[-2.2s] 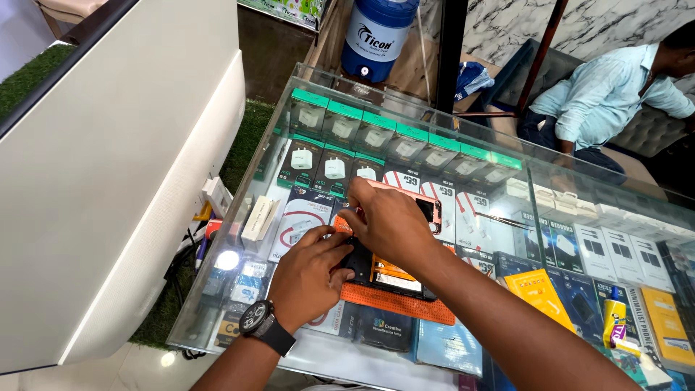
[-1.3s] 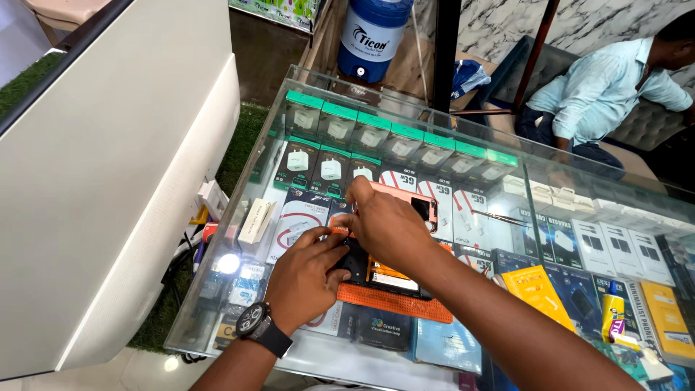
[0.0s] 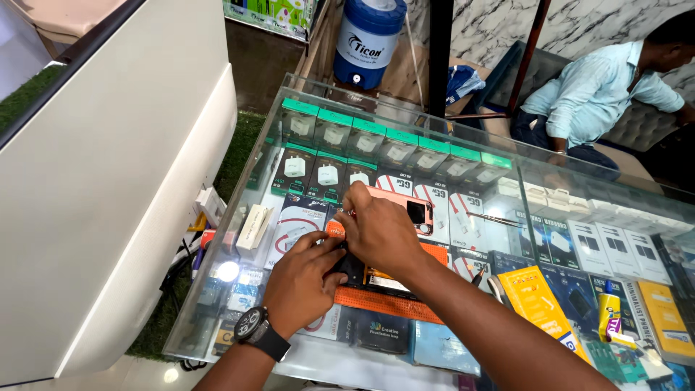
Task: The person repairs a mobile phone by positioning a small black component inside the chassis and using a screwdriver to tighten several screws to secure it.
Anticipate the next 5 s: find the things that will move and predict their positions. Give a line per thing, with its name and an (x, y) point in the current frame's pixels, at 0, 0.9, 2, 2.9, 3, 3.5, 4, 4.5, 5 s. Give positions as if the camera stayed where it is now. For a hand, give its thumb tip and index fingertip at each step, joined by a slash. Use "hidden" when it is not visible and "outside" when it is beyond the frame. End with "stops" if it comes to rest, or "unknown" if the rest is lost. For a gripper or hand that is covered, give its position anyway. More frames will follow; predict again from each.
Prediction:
red precision screwdriver: (349, 214) (350, 221) (429, 212) (431, 215) (432, 217) (428, 262) (414, 278) stops
right hand: (338, 218)/(353, 205) (347, 230)/(350, 209) (420, 209)/(442, 204) (421, 213)/(444, 209) (424, 215)/(446, 212) (416, 264)/(439, 255) (401, 283)/(424, 273) stops

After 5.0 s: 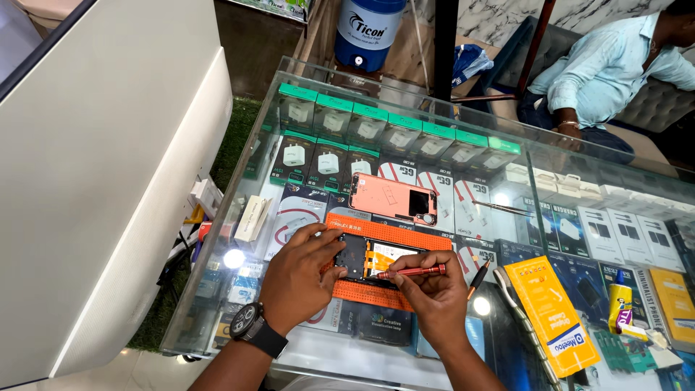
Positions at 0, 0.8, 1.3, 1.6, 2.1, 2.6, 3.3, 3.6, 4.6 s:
red precision screwdriver: (410, 272) (405, 271) (372, 269) (371, 266) (368, 260) (365, 255) (366, 258) (366, 256) hidden
right hand: (400, 277)/(423, 264) (396, 277)/(415, 265) (373, 282)/(373, 267) (370, 276)/(371, 263) (364, 275)/(361, 259) (356, 266)/(372, 253) (353, 276)/(367, 253) (364, 268)/(377, 254) (372, 274)/(368, 256)

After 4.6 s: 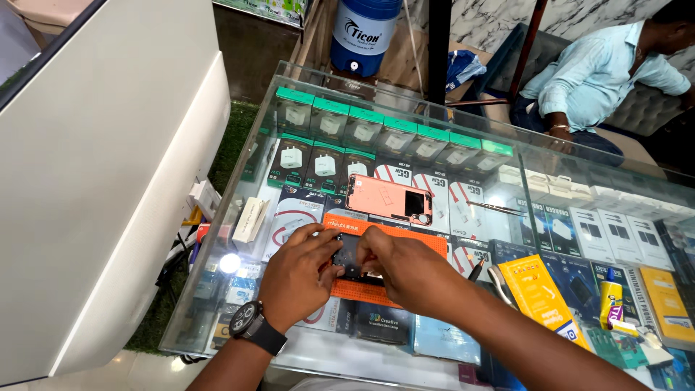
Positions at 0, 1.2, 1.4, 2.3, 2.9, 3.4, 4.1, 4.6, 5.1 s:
red precision screwdriver: hidden hidden hidden (442, 208) (414, 198) (415, 200) (409, 251) (405, 252) (403, 251)
right hand: (369, 271)/(366, 253) (365, 274)/(378, 253) (379, 274)/(374, 256) (435, 208)/(457, 200) (409, 197)/(428, 193) (411, 200)/(430, 196) (404, 255)/(424, 246) (402, 254)/(421, 246) (397, 252)/(416, 243)

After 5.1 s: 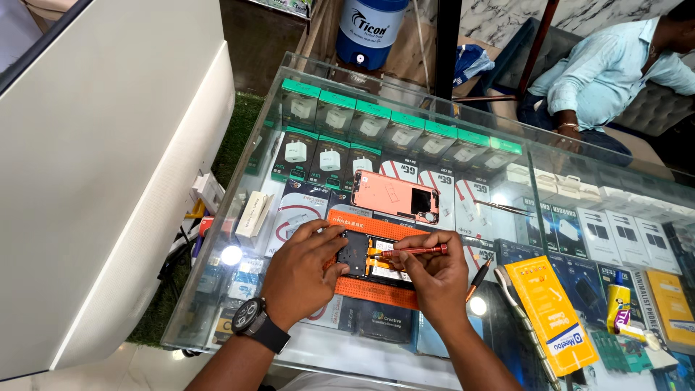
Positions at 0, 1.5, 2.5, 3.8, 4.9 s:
red precision screwdriver: (410, 252) (377, 231) hidden (382, 235) (436, 199)
right hand: (404, 252)/(424, 244) (370, 242)/(387, 226) (374, 247)/(389, 228) (376, 244)/(386, 230) (430, 198)/(453, 194)

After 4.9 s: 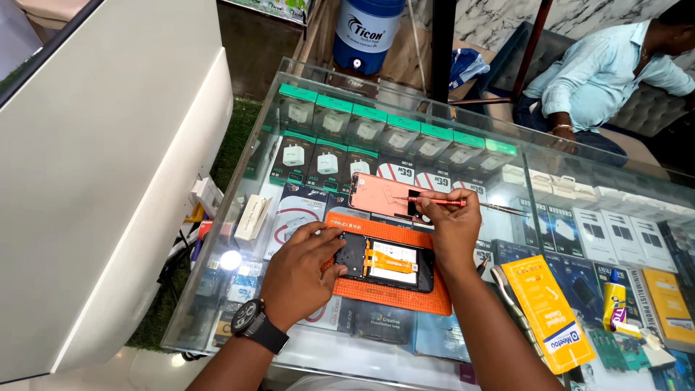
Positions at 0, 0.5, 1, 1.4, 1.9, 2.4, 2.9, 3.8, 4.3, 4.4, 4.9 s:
red precision screwdriver: (433, 201) (428, 199) (429, 199) (416, 225) (384, 253) (384, 253) (384, 254) (348, 255) stops
left hand: (341, 272)/(341, 245) (341, 271)/(341, 245) (338, 271)/(341, 245) (327, 262)/(339, 244) stops
right hand: (427, 200)/(449, 196) (422, 198)/(443, 194) (423, 197)/(444, 194) (409, 227)/(429, 220) (379, 256)/(399, 244) (378, 256)/(397, 245) (376, 260)/(395, 248) (350, 267)/(349, 250) stops

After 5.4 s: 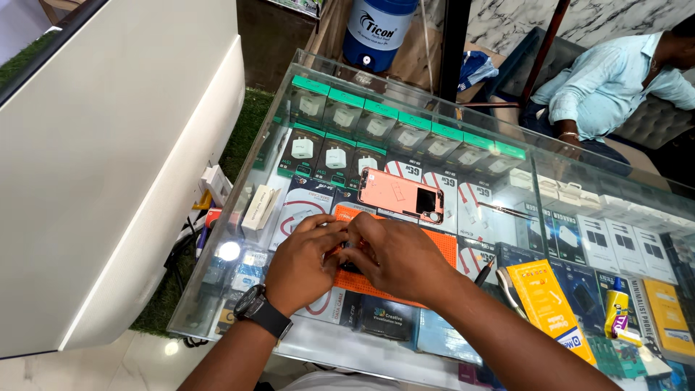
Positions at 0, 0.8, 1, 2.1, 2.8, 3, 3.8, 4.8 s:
red precision screwdriver: (354, 245) hidden hidden hidden hidden hidden (335, 255) (342, 252)
left hand: (335, 255)/(349, 237) (332, 260)/(344, 248) (331, 259)/(349, 240) (331, 260)/(343, 247) (329, 261)/(342, 250) (332, 259)/(346, 244) stops
right hand: (345, 257)/(359, 237) (354, 268)/(350, 251) (345, 260)/(364, 242) (368, 277)/(353, 256) (369, 278)/(351, 257) (344, 260)/(351, 243) (352, 273)/(351, 247) (347, 247)/(361, 238)

